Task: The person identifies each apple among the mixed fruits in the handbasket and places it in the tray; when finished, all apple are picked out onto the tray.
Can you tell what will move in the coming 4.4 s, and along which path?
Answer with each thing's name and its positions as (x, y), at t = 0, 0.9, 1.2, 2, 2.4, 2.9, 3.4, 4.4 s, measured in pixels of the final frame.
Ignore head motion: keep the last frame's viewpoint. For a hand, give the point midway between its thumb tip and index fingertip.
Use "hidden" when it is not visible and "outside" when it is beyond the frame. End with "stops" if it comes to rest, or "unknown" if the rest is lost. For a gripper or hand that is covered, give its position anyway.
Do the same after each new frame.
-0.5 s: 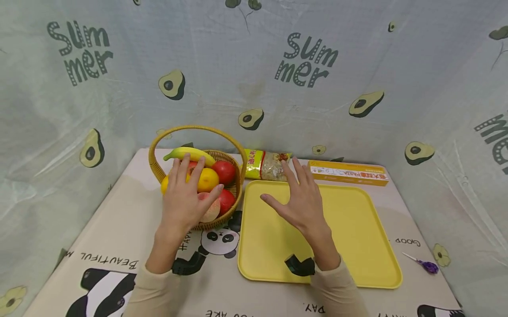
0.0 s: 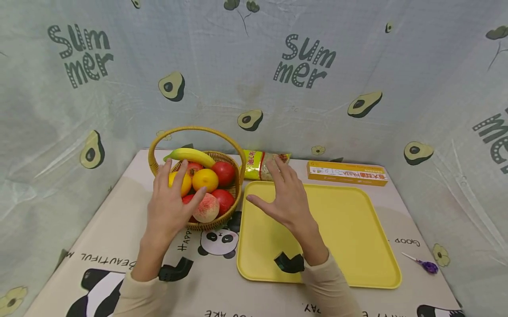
pink and cream peach: (206, 208) (206, 208) (206, 208) (206, 208) (203, 206) (202, 206) (202, 206) (212, 182)
left hand: (192, 176) (166, 199) (167, 205) (168, 210) stops
right hand: (254, 180) (225, 188) (217, 191) (207, 201) (201, 205) (199, 208) (199, 207) (211, 180)

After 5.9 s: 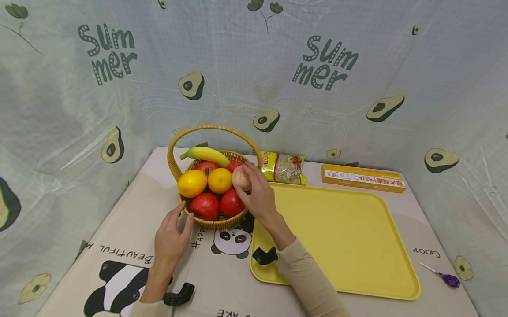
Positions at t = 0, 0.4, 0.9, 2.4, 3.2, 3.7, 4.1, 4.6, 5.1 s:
pink and cream peach: (242, 178) (243, 178) (243, 178) (241, 178) (240, 178) (241, 178) (241, 178) (238, 171) (231, 157)
right hand: (236, 176) (236, 177) (236, 178) (236, 178) (235, 177) (235, 180) (236, 181) (230, 174) (223, 158)

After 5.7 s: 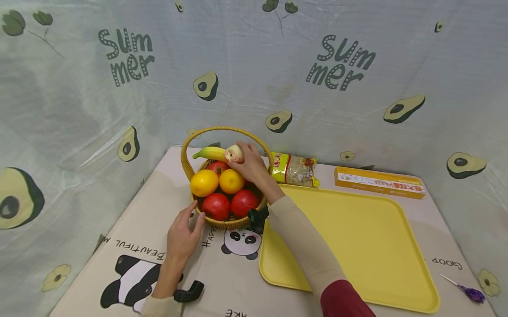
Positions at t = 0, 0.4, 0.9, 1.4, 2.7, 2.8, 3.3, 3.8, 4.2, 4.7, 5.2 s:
right hand: (229, 152) (227, 154) (226, 154) (228, 161) (238, 196) (238, 197) (236, 201) (236, 200) (236, 199) stops

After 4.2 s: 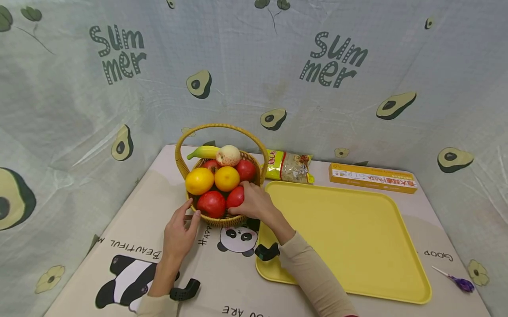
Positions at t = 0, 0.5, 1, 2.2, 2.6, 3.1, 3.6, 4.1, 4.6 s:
red apple with stem: (237, 199) (237, 198) (237, 196) (245, 194) (246, 194) (249, 196) (251, 197) (262, 192) (277, 187)
right hand: (232, 197) (231, 196) (231, 193) (238, 191) (240, 192) (243, 194) (245, 195) (255, 191) (270, 186)

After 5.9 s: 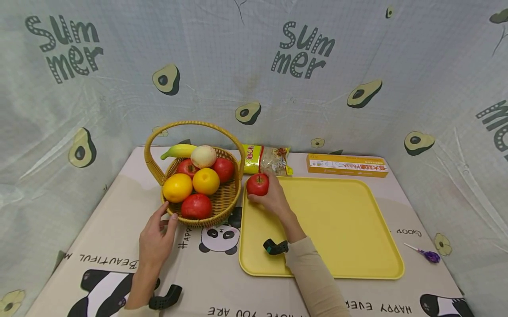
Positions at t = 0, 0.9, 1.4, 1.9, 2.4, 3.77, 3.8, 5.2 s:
right hand: (253, 183) (259, 175) (251, 174) (224, 182) (201, 196) (190, 207) (190, 207) (194, 203)

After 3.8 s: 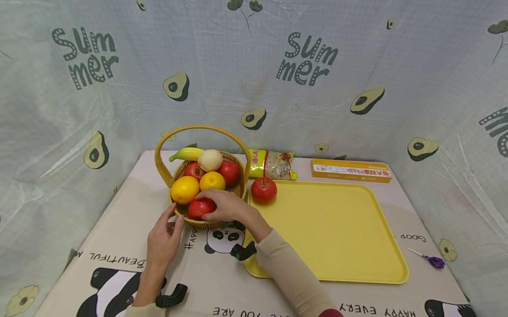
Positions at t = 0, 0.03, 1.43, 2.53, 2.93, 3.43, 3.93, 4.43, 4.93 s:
large red apple: (202, 209) (202, 209) (207, 206) (218, 196) (231, 194) (245, 194) (258, 191) (274, 185) (285, 185)
right hand: (196, 208) (196, 208) (201, 204) (213, 192) (227, 190) (242, 190) (258, 185) (274, 179) (284, 178)

